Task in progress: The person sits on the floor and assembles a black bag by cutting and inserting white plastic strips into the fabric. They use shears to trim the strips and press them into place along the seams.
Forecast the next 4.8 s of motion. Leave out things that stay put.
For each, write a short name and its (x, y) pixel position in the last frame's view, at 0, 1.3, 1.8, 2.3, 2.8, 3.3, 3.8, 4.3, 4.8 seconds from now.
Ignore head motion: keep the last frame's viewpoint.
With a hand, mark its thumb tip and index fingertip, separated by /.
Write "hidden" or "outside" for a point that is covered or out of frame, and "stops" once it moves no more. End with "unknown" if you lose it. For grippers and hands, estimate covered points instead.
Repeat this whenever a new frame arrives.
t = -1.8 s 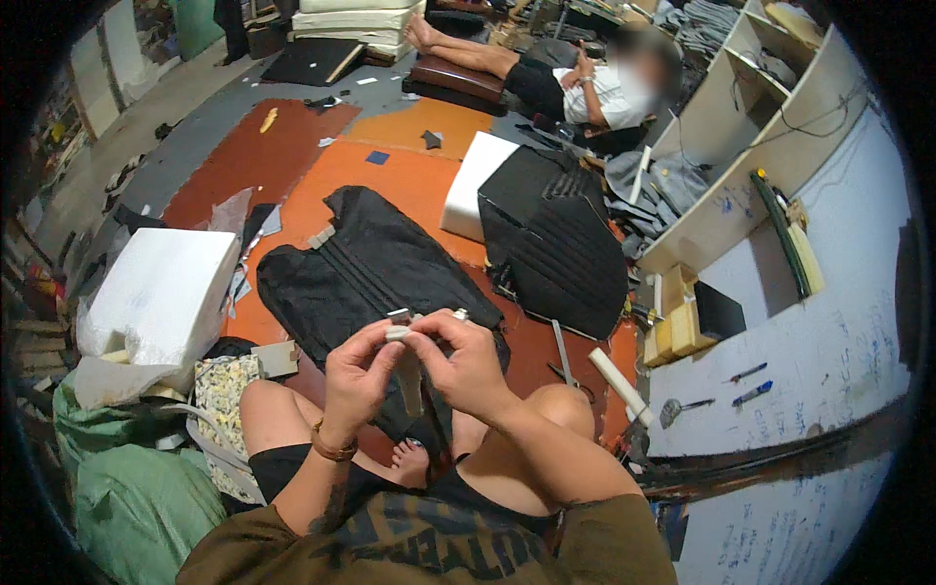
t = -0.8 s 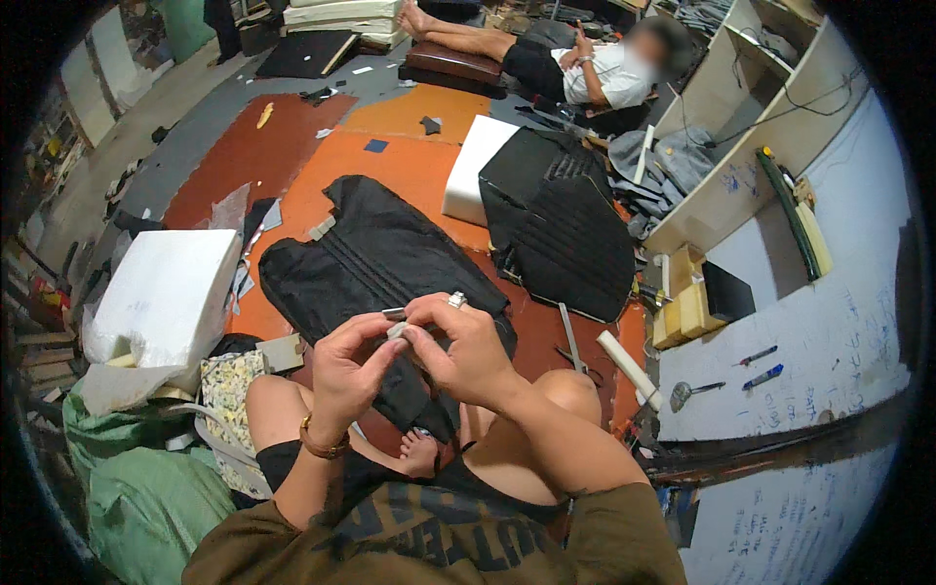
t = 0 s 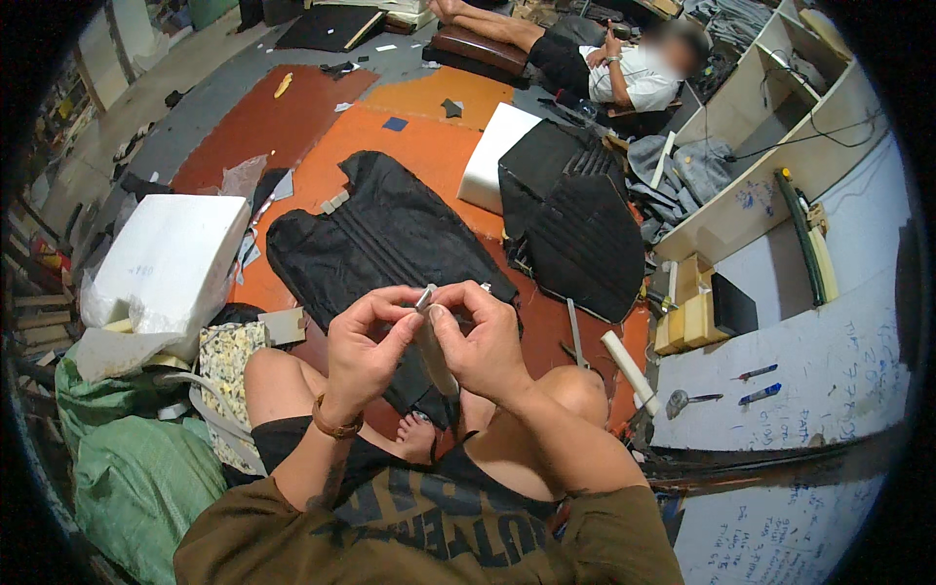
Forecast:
white foam strip with metal backing: (434, 355) (415, 361) (367, 344) (340, 389) (340, 375) (286, 370) (269, 359) (274, 371) (305, 370)
long steel ruler: (575, 332) (575, 332) (575, 332) (581, 340) (458, 289) (253, 435) (222, 441) (196, 429) (288, 434)
left hand: (415, 318)/(413, 316) (398, 336)/(387, 321) (312, 288)/(324, 283) (147, 230)/(156, 229) (265, 312)/(258, 287) (220, 328)/(226, 307) (211, 328)/(219, 297) (225, 326)/(237, 296) (218, 325)/(227, 301)
right hand: (437, 309)/(435, 305) (426, 318)/(419, 317) (632, 294)/(625, 295) (586, 400)/(599, 390) (589, 431)/(600, 385) (368, 458)/(384, 417) (335, 446)/(344, 412) (335, 440)/(318, 404) (411, 451)/(410, 414)

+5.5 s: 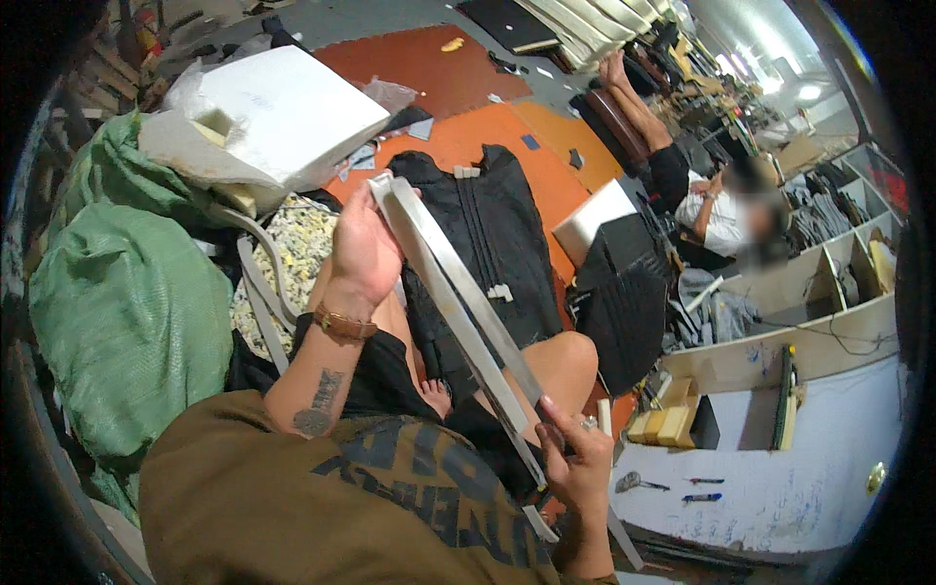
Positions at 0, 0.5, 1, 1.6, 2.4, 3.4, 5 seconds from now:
white foam strip with metal backing: (452, 314) (445, 303) (446, 304) (442, 307) (403, 283) (420, 282) (294, 198)
long steel ruler: (494, 333) (479, 328) (480, 329) (482, 340) (438, 335) (414, 333) (331, 355)
left hand: (359, 181)/(392, 174) (393, 192)/(394, 172) (395, 190)/(394, 165) (387, 197)/(382, 157) (352, 168)/(342, 141) (357, 158)/(382, 182) (323, 74)/(324, 67)
right hand: (544, 429)/(545, 400) (537, 436)/(536, 401) (541, 440)/(540, 400) (558, 444)/(545, 406) (478, 429)/(472, 387) (457, 387)/(478, 363) (629, 440)/(629, 445)

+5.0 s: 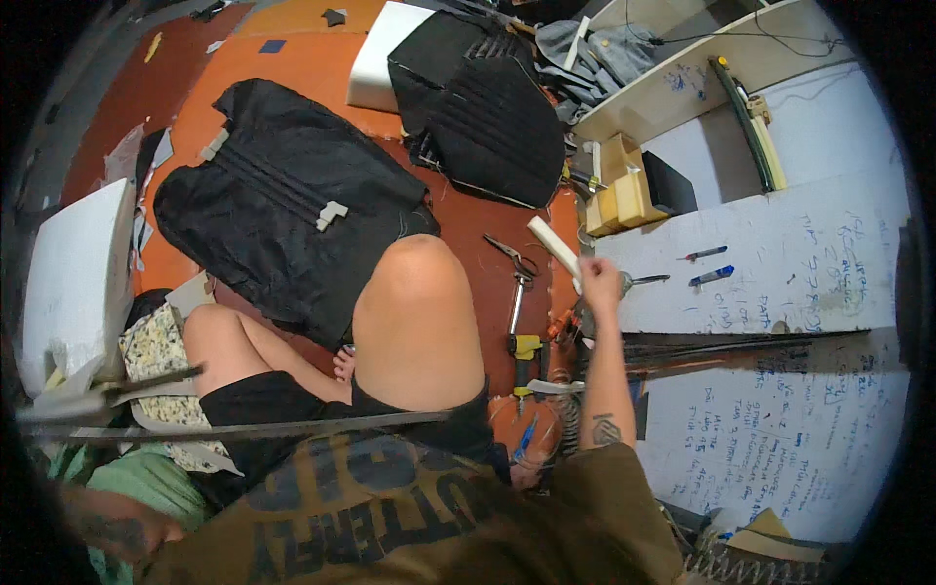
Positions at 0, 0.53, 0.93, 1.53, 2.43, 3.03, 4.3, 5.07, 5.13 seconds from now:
white foam strip with metal backing: (88, 401) (217, 397) (366, 377) (319, 371) (312, 358) (323, 377) (314, 383) stops
long steel ruler: (234, 430) (293, 412) (357, 390) (298, 383) (287, 376) (290, 392) stops
large metal shears: (513, 257) (509, 258) (504, 258) (509, 257) (540, 294) (465, 353) (465, 361) (460, 366) (457, 368)
right hand: (581, 259)/(585, 262) (519, 289)/(529, 269) (517, 273)/(522, 259) (519, 282)/(523, 261) (538, 323)/(534, 277) (526, 367)/(504, 313) (537, 364)/(516, 325) (534, 375)/(512, 330) (529, 377)/(508, 330)

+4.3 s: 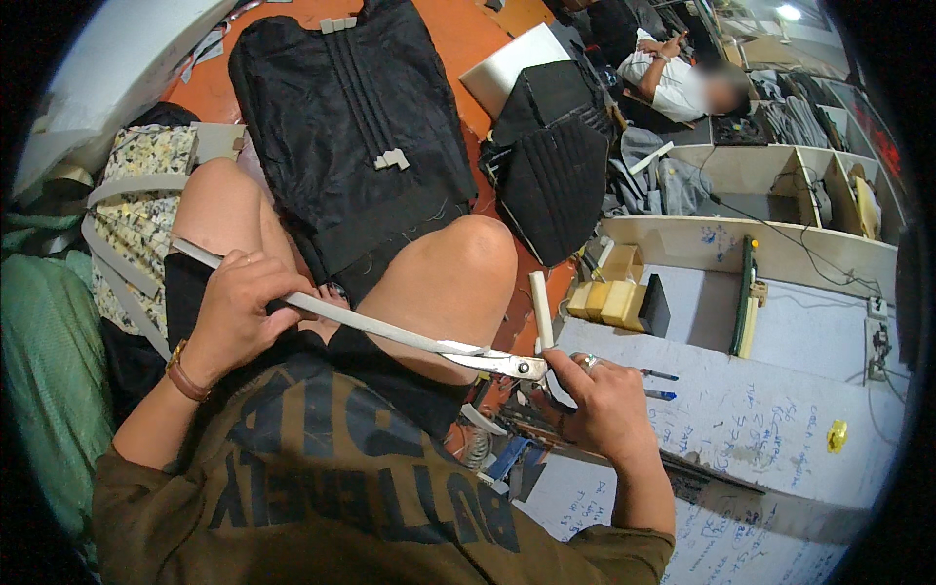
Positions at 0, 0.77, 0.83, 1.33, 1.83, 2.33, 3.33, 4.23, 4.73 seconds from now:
white foam strip with metal backing: (336, 313) (329, 314) (328, 315) (326, 310) (325, 310) (328, 305) (352, 299) stops
long steel ruler: (304, 307) (303, 313) (302, 314) (301, 310) (305, 311) (308, 310) (322, 300) stops
large metal shears: (519, 367) (513, 368) (511, 368) (500, 361) (489, 357) (491, 350) (535, 383) stops
left hand: (297, 315)/(304, 295) (309, 328)/(309, 307) (310, 328)/(310, 307) (312, 323)/(315, 300) (323, 329)/(318, 308) (324, 326)/(322, 301) (309, 321)/(327, 292) stops
right hand: (545, 397)/(552, 358) (537, 404)/(545, 360) (534, 404)/(542, 359) (521, 402)/(532, 350) (508, 406)/(521, 346) (510, 402)/(526, 336) (559, 429)/(542, 391) (554, 428)/(536, 388) (551, 426)/(545, 390)

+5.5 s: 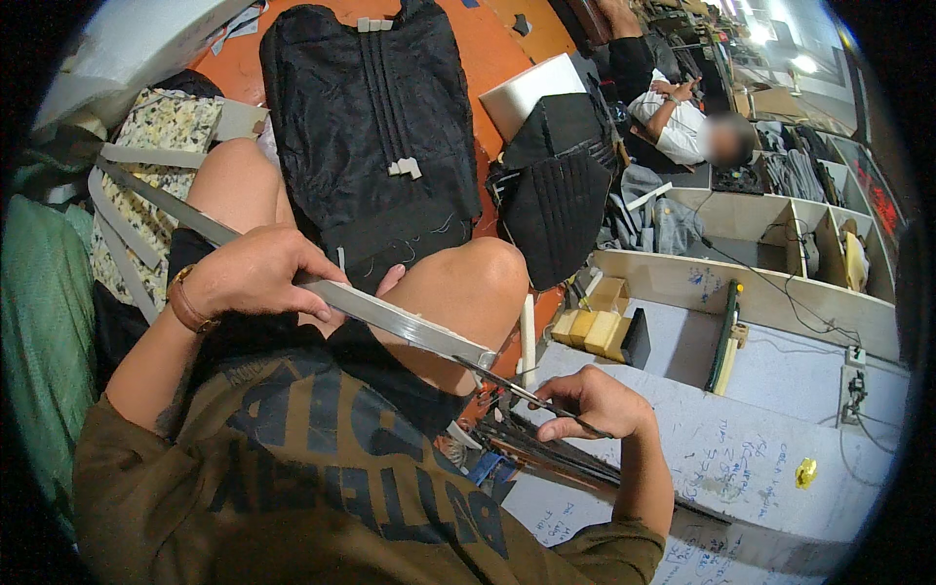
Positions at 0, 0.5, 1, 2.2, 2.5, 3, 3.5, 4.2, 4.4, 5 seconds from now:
white foam strip with metal backing: (363, 297) (359, 299) (357, 301) (354, 300) (354, 299) (353, 302) (353, 303) (342, 310) stops
long steel ruler: (336, 297) (333, 300) (330, 299) (333, 301) (333, 300) (333, 305) (332, 304) (323, 313) (322, 312) (319, 306)
large metal shears: (525, 395) (520, 397) (516, 396) (497, 391) (494, 388) (491, 392) (484, 395) (475, 364) stops
left hand: (325, 318)/(342, 289) (325, 319)/(339, 292) (326, 323)/(338, 298) (322, 323)/(339, 294) (322, 321)/(340, 293) (319, 327)/(336, 299) (319, 327)/(336, 297) (323, 327)/(330, 302) stops
right hand: (538, 441)/(534, 405) (532, 442)/(534, 408) (528, 443)/(533, 409) (505, 437)/(511, 403) (505, 444)/(514, 401) (496, 444)/(508, 402) (494, 449)/(496, 393) (489, 423)/(509, 362) (484, 419)/(507, 366) (481, 424)/(499, 368)

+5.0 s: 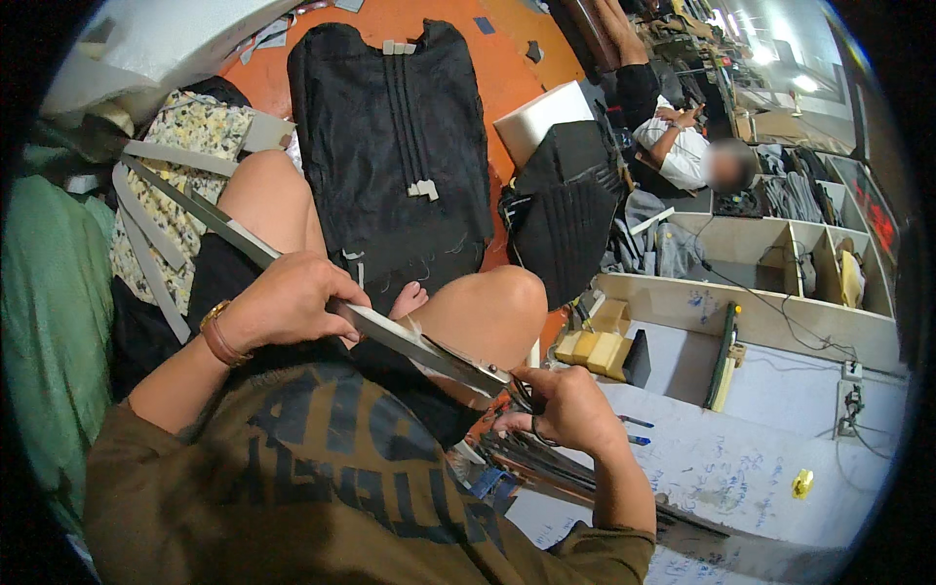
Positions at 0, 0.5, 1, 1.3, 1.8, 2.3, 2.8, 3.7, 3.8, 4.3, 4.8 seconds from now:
white foam strip with metal backing: (373, 316) (374, 319) (368, 324) (364, 322) (453, 165) (430, 169) (423, 170) (442, 182) stops
long steel ruler: (351, 316) (356, 320) (353, 327) (349, 324) (406, 173) (423, 190) (429, 196) (443, 200) (443, 201) (446, 198) (445, 205)
large metal shears: (496, 376) (500, 381) (473, 374) (473, 374) (635, 293) (479, 399) hidden hidden hidden hidden hidden
left hand: (351, 333)/(362, 312) (354, 337)/(364, 313) (353, 344)/(362, 319) (350, 345)/(362, 315) (355, 205)/(387, 150) unknown
right hand: (499, 429)/(516, 379) (503, 438)/(528, 380) (477, 429)/(505, 380) (477, 430)/(502, 384) (601, 326)/(627, 303) (482, 379)/(491, 378) (438, 262)/(430, 257) (441, 270)/(446, 265) (441, 270)/(447, 266) (429, 269)/(432, 261) (438, 266)/(447, 258)

